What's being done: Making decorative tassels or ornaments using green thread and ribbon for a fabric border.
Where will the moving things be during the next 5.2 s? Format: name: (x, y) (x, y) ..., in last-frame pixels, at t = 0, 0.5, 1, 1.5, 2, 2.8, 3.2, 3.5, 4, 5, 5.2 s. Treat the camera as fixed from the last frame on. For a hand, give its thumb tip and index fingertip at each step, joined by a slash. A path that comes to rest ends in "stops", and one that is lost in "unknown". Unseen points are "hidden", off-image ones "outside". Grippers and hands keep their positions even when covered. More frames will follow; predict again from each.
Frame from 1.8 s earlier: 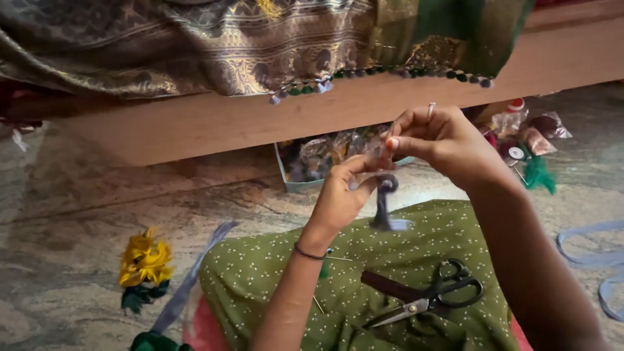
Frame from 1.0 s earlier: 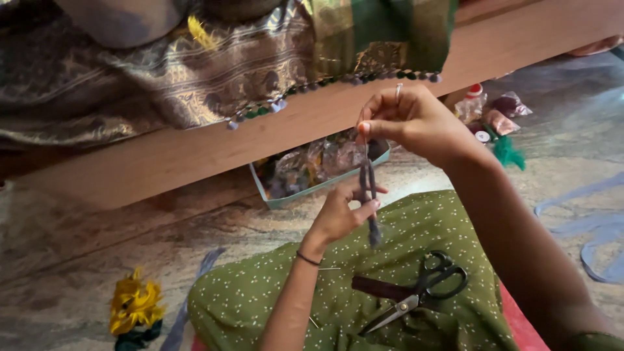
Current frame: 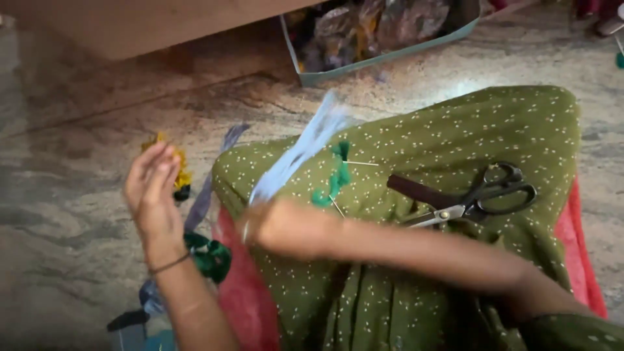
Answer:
light blue thread bundle: (297, 153) (297, 140) stops
black-handled scissors: (460, 209) (428, 213) (468, 185) (512, 153) (481, 151) stops
left hand: (164, 162)/(158, 146) (297, 134)/(299, 121) (365, 122)/(370, 112) (398, 211)/(408, 190) (325, 84)/(321, 71) outside outside outside outside outside outside
right hand: (268, 233)/(250, 229) (415, 222)/(416, 216) (440, 236)/(428, 217) (480, 163)/(496, 154) (453, 116)/(462, 111) outside outside outside outside outside outside

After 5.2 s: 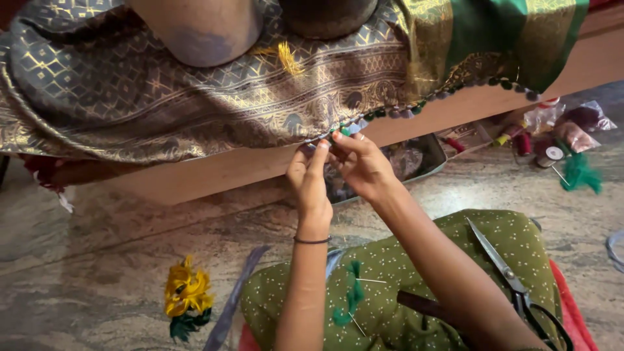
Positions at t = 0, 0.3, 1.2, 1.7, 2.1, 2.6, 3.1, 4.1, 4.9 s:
green thread tassel: (354, 275) (354, 275) (354, 275) (354, 275) (354, 275) (354, 275) (354, 275) (353, 224) (360, 237)
steel sewing needle: (371, 281) (371, 281) (371, 281) (371, 281) (371, 281) (368, 276) (364, 271) (365, 231) (356, 202)
grey and green brocade saree: (320, 86) (324, 83) (319, 82) (305, 88) (316, 84) (304, 87) stops
left hand: (322, 143)/(323, 138) (327, 136)/(330, 132) (337, 130)/(340, 139) (328, 136)/(328, 160) (294, 139)/(329, 130) (243, 159)/(243, 151) (267, 220)/(265, 216) (343, 233)/(340, 221) (347, 237)/(347, 235)
right hand: (342, 136)/(345, 135) (350, 135)/(352, 128) (363, 131)/(369, 118) (502, 83)/(531, 58) (561, 39)/(564, 31) (422, 225)/(421, 220) (389, 294)/(376, 287) (374, 230)/(376, 223) (360, 208)/(359, 208)

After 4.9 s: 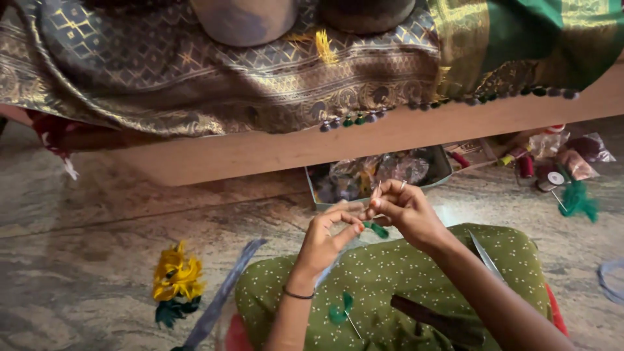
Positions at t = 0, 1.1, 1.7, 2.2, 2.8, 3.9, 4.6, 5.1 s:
green thread tassel: (375, 228) hidden hidden hidden (308, 180) (305, 178) (304, 177) (305, 173)
steel sewing needle: (376, 193) (320, 149) (315, 151) (314, 151) (310, 154) (310, 149) (310, 149) (310, 137)
grey and green brocade saree: (346, 70) (338, 83) (330, 84) (330, 84) (330, 81) (326, 85) stops
left hand: (360, 229)/(360, 226) (313, 143)/(314, 142) (311, 147)/(312, 147) (308, 147)/(310, 147) (301, 147)/(310, 148) (302, 146)/(310, 142) (303, 146)/(311, 141) (307, 148)/(314, 145)
right hand: (376, 201)/(375, 202) (328, 161)/(326, 158) (326, 158)/(324, 157) (324, 160)/(325, 158) (317, 163)/(316, 159) (320, 162)/(321, 160) (318, 161)/(317, 158) (325, 140)/(330, 127)

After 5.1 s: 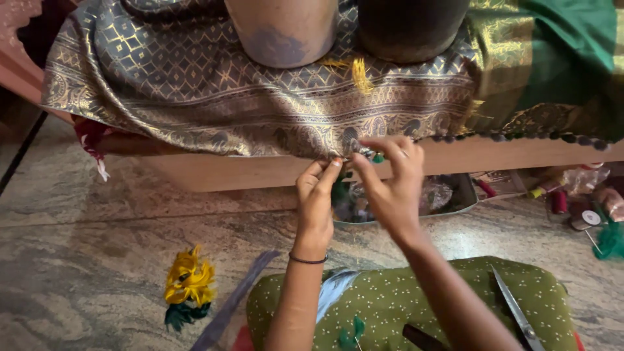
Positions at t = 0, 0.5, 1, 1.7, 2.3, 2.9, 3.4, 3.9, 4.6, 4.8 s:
green thread tassel: (339, 191) (353, 165) (365, 153) stops
green thread tassel: (351, 335) (351, 335) (351, 335) (351, 335) (351, 335) (351, 335) (406, 263) (412, 243) (398, 231) (397, 230)
steel sewing needle: (349, 156) (366, 127) (375, 114) (388, 132) (376, 230) (412, 299) stops
steel sewing needle: (358, 344) (358, 344) (358, 344) (358, 344) (358, 344) (385, 284) (405, 239) (411, 228) (418, 214) (416, 215)
grey and green brocade saree: (371, 105) (374, 98) (380, 92) (378, 103) (374, 93) stops
left hand: (337, 162)/(344, 159) (362, 154)/(362, 138) (360, 148)/(370, 146) (355, 157)/(358, 142) (344, 174)/(358, 152) (323, 213)/(328, 203) (382, 241)/(390, 238) (396, 241)/(394, 236) (372, 225)/(378, 226) (370, 222)/(376, 224)
right hand: (358, 156)/(364, 144) (365, 139)/(361, 136) (373, 114)/(371, 113) (387, 130)/(387, 128) (378, 227)/(380, 228) (390, 343)/(368, 334) (410, 234)/(407, 232) (413, 217)/(414, 215) (414, 205)/(418, 204) (413, 206)/(417, 204)

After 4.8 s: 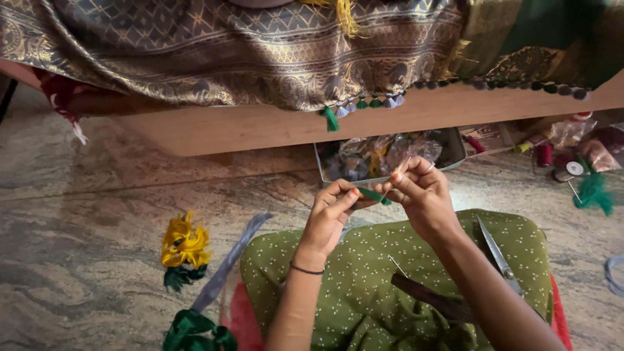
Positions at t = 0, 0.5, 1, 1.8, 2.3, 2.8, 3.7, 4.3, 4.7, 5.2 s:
green thread tassel: (331, 120) (331, 120) (330, 122) (309, 112) (306, 112) hidden hidden hidden hidden hidden
green thread tassel: (374, 195) (374, 191) (368, 179) hidden hidden hidden (345, 113) (341, 139) (327, 140) (325, 148)
steel sewing needle: (394, 179) (387, 174) (379, 159) hidden hidden (312, 111) (353, 68) (349, 150) hidden hidden
grey and green brocade saree: (353, 53) (353, 53) (351, 60) (346, 62) (345, 63) (342, 60) (358, 53) (360, 70) (350, 67) (356, 71)
left hand: (353, 192)/(359, 194) (307, 142)/(303, 130) (326, 113)/(328, 124) (323, 131)/(320, 123) (318, 133)/(319, 129) (324, 133)/(324, 127) (340, 131)/(343, 128) (336, 138)/(338, 133) (326, 138)/(335, 136) (327, 146)/(333, 142)
right hand: (396, 174)/(400, 172) (391, 176)/(396, 176) (385, 164)/(388, 164) (344, 132)/(343, 127) (342, 130)/(342, 133) (323, 124)/(331, 105) (355, 76)/(352, 84) (361, 144)/(358, 143) (394, 264)/(403, 264) (323, 129)/(323, 138)

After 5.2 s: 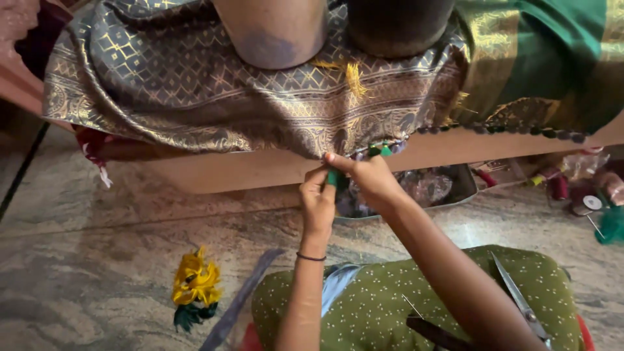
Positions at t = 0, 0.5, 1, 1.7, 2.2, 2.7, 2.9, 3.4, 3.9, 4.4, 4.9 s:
dark brown comb: (441, 336) (441, 336) (441, 336) (441, 336) (433, 335) (400, 151) (406, 165) (400, 176) (411, 172) (407, 219) hidden
green thread tassel: (333, 177) (346, 166) (343, 162) (340, 178) (343, 168) (343, 174) (342, 171) (340, 167) (341, 176) (348, 174) (337, 162)
left hand: (336, 174)/(342, 170) (339, 161)/(345, 168) (348, 169)/(348, 165) (339, 165)/(345, 170) (339, 157)/(341, 162) (336, 155)/(342, 156) (333, 155)/(339, 155) (332, 154)/(340, 155) (344, 159)/(349, 166) (343, 162)/(349, 166) (340, 171)/(347, 167)
right hand: (331, 158)/(331, 166) (347, 174)/(340, 179) (360, 151)/(352, 154) (347, 191)/(338, 187) (441, 350)/(441, 337) (380, 169)/(373, 150) (383, 175)/(372, 164) (393, 196)/(389, 188) (381, 166)/(378, 172) (395, 222)/(388, 222) (368, 193)/(360, 182)

